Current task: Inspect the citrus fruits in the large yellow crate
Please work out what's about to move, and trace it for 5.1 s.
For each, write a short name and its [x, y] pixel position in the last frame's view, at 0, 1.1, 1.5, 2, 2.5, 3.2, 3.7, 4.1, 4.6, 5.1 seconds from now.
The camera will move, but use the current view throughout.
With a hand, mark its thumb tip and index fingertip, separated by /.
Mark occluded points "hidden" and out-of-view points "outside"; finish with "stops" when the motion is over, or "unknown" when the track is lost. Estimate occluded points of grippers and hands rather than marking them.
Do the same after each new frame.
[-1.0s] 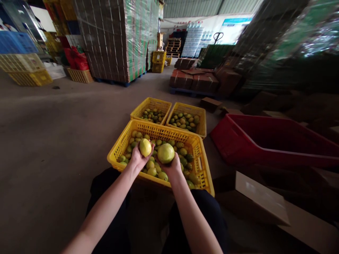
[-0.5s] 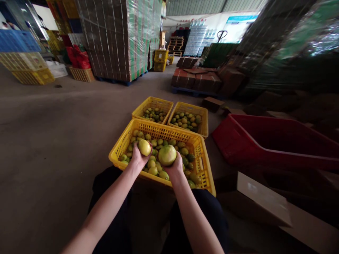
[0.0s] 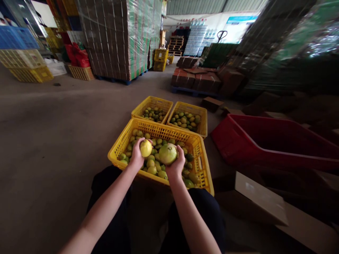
small yellow citrus fruit: [146, 148] [149, 154] [146, 148] stops
large green citrus fruit: [167, 154] [164, 157] [160, 152] [158, 155] [158, 154] [160, 153] [158, 153] [159, 153] [163, 151] [160, 155]
left hand: [144, 137]/[147, 142] [150, 143]/[151, 150] [142, 137]/[147, 140] [143, 137]/[145, 140] unknown
right hand: [177, 145]/[170, 145] [174, 150]/[164, 148] [168, 145]/[164, 145] [163, 143]/[155, 149] [164, 144]/[153, 150] [165, 142]/[159, 145] [162, 145]/[161, 144] [160, 147]/[159, 145] [169, 143]/[164, 144] [166, 146]/[160, 147]

